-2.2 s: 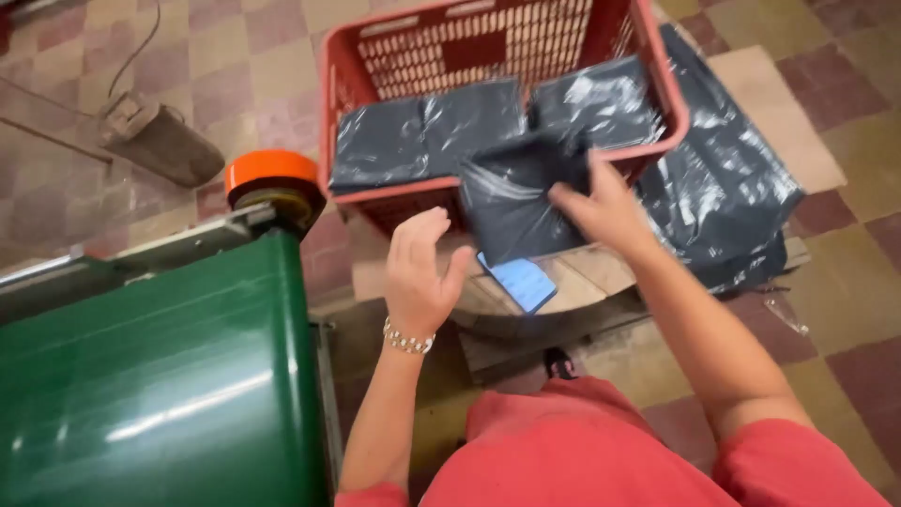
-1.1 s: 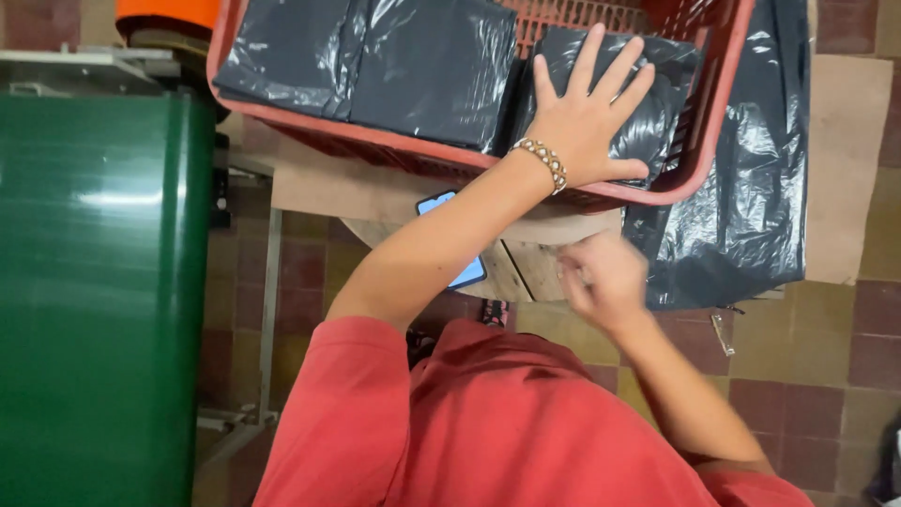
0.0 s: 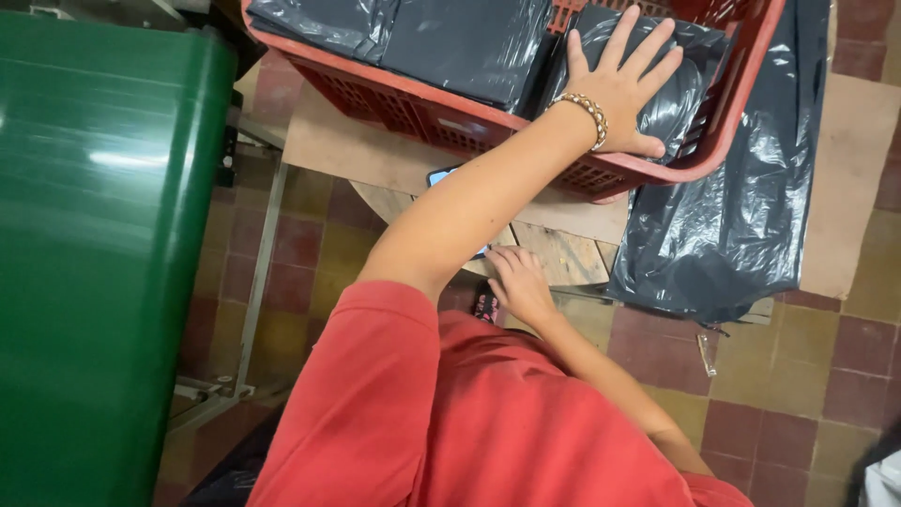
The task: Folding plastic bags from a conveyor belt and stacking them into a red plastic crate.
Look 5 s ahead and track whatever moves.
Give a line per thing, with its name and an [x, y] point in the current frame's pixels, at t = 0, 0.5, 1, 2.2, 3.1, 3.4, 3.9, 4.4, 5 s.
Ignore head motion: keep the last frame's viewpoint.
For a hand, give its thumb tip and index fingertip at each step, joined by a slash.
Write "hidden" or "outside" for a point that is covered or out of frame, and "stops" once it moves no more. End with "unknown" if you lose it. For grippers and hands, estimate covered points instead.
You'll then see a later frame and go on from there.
black plastic bag: hidden hidden [9, 186] outside outside [20, 205] [46, 207] outside outside
left hand: [665, 155]/[681, 51] [603, 144]/[600, 49] [295, 332]/[286, 319] [155, 276]/[101, 261] outside outside outside outside [17, 282]/outside
right hand: [490, 280]/[487, 251] [489, 278]/[484, 251] [483, 282]/[476, 255] [161, 128]/[179, 104] outside [1, 139]/[14, 114] outside [59, 175]/[41, 176] [53, 203]/[38, 180]

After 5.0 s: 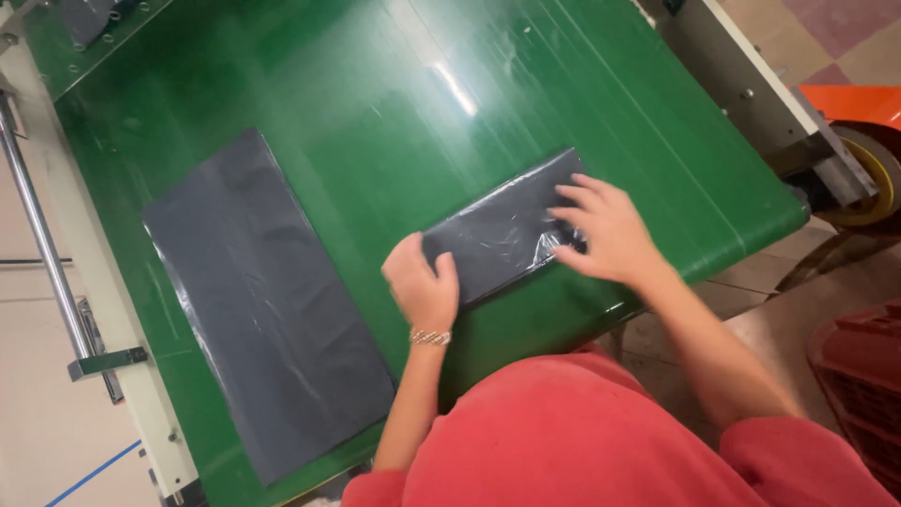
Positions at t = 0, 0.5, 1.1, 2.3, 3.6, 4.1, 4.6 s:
black plastic bag: [504, 230] [501, 231] [525, 248] [528, 222] stops
black plastic bag: [265, 303] [265, 303] [265, 303] [304, 255] [348, 261] [370, 259] [365, 252]
left hand: [442, 257]/[417, 232] [485, 296]/[440, 248] [485, 217]/[513, 260] [397, 404]/[365, 394] [169, 328]/[162, 323] [204, 257]/[196, 252] [206, 282]/[249, 268]
right hand: [552, 252]/[555, 217] [540, 209]/[560, 157] [547, 295]/[547, 304] [374, 366]/[358, 348] [296, 272]/[305, 271] [306, 197]/[301, 163] [281, 210]/[291, 199]

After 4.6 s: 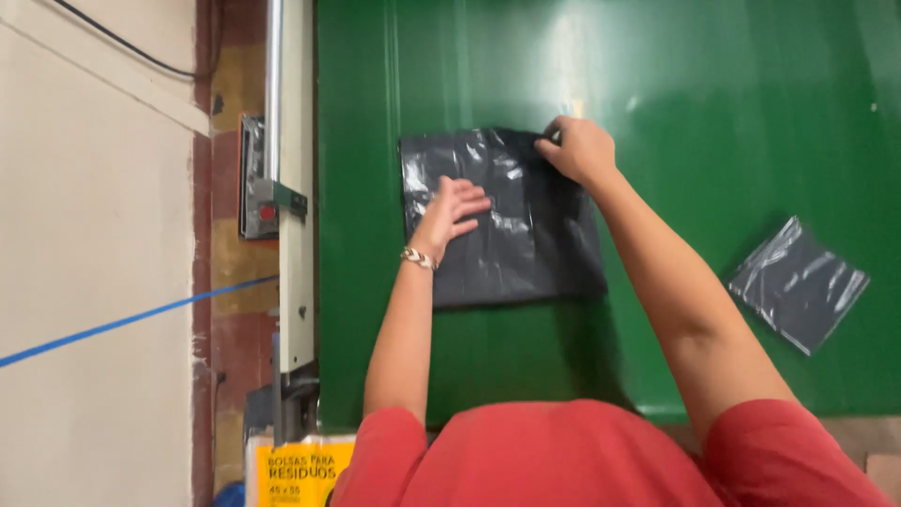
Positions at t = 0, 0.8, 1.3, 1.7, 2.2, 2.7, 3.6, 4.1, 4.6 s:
black plastic bag: [503, 217] [496, 278] [519, 297] [536, 279] [552, 283] [814, 279] [827, 298] outside outside
left hand: [443, 176]/[471, 183] [417, 291]/[404, 266] [479, 380]/[476, 368] [499, 260]/[496, 264] [547, 267]/[537, 263] [807, 252]/[778, 248] [828, 282]/[840, 263] outside outside
right hand: [541, 144]/[550, 138] [563, 318]/[557, 315] [494, 375]/[479, 352] [564, 304]/[553, 298] [572, 306]/[572, 294] [872, 311]/outside [857, 348]/outside outside outside

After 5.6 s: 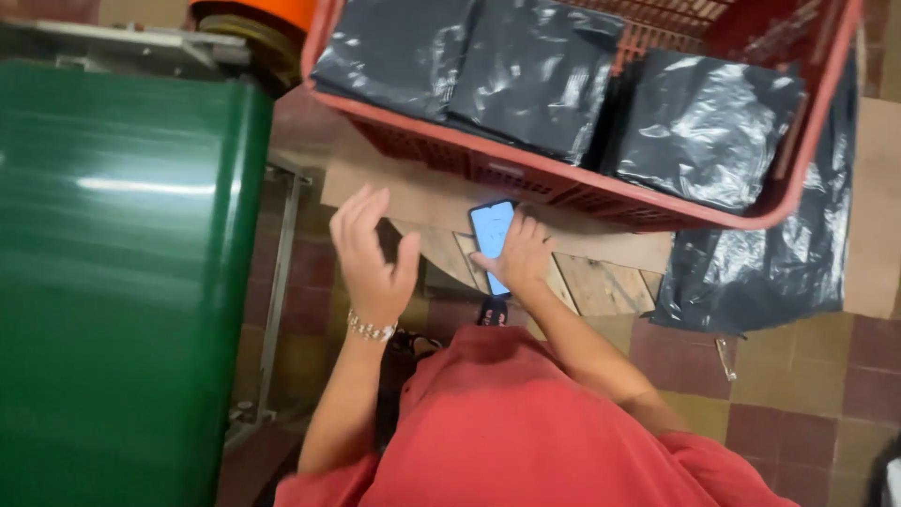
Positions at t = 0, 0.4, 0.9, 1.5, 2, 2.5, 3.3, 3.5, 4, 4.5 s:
left hand: [418, 232]/[388, 194] [308, 360]/[294, 346] [183, 475]/[177, 463] outside outside outside [207, 503]/outside [209, 497]/[141, 504] outside outside
right hand: [471, 259]/[522, 210] [480, 256]/[530, 218] [355, 292]/[358, 250] [177, 446]/[157, 435] [128, 459]/[111, 446] [86, 392]/[72, 374] [107, 472]/[122, 440] [105, 472]/[129, 444] [113, 498]/[52, 482] [50, 484]/[141, 481]

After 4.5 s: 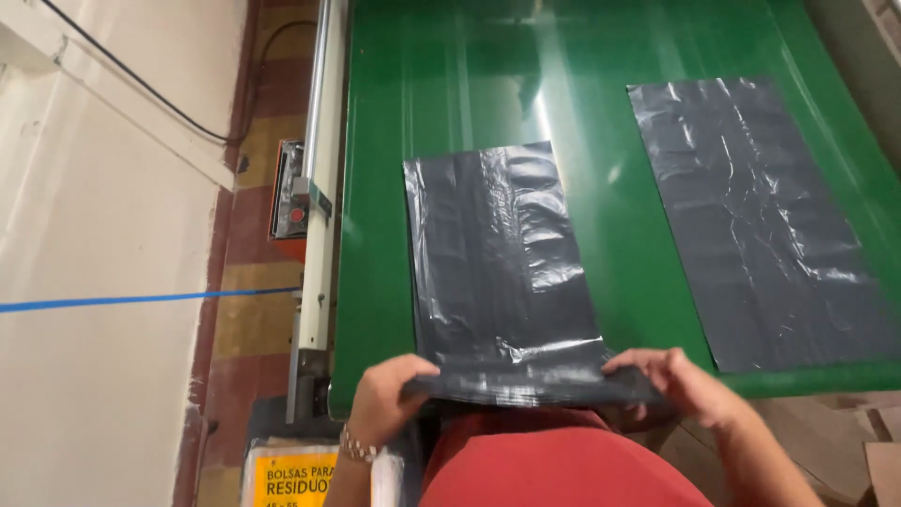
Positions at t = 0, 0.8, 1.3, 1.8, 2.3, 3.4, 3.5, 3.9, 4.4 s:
black plastic bag: [504, 282] [487, 219] [486, 228] [484, 233] [506, 240] [514, 288] [513, 277] [513, 275] [533, 273]
black plastic bag: [753, 225] [753, 225] [753, 225] [753, 225] [753, 225] [753, 225] [753, 225] [753, 225] [713, 230]
left hand: [440, 389]/[437, 372] [424, 165]/[408, 163] [416, 248]/[396, 219] [395, 214]/[429, 210] [452, 236]/[439, 209] [480, 252]/[493, 294] [457, 241]/[477, 271] [481, 268]/[468, 273] [749, 309]/[739, 270]
right hand: [676, 349]/[604, 374] [539, 169]/[554, 149] [528, 172]/[539, 160] [552, 257]/[545, 246] [518, 276]/[526, 243] [518, 337]/[517, 339] [533, 298]/[524, 300] [608, 306]/[593, 299] [837, 322]/[899, 329]

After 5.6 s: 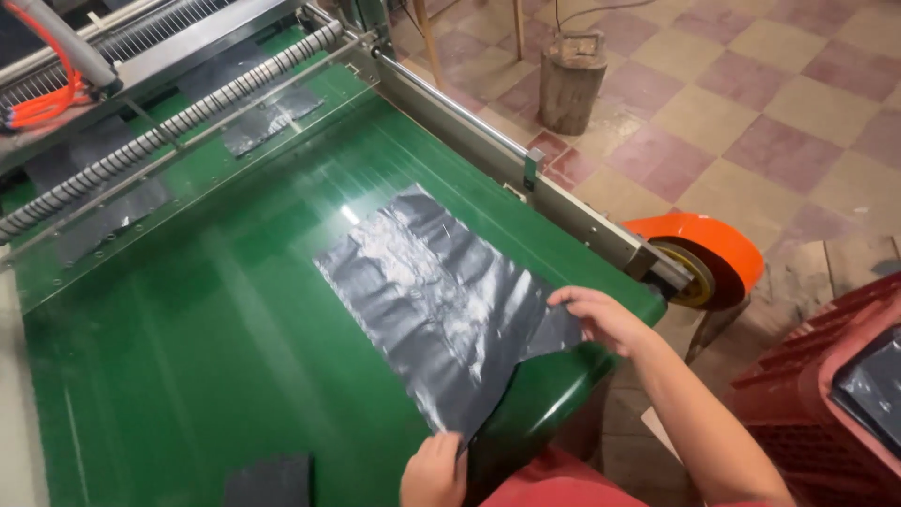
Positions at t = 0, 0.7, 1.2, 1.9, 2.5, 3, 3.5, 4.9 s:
black plastic bag: [439, 310] [441, 300] [446, 304] [449, 337] [449, 338] [482, 355] [503, 336] [305, 477]
left hand: [467, 451]/[460, 444] [346, 292]/[337, 292] [368, 285]/[341, 277] [336, 339]/[367, 322] [402, 394]/[397, 387] [474, 383]/[467, 385] [462, 318]/[449, 328] [234, 506]/outside
right hand: [568, 312]/[550, 305] [459, 235]/[468, 227] [435, 240]/[435, 211] [502, 314]/[491, 314] [504, 332]/[499, 333] [469, 405]/[454, 395] [521, 347]/[513, 345] [291, 498]/[305, 471]

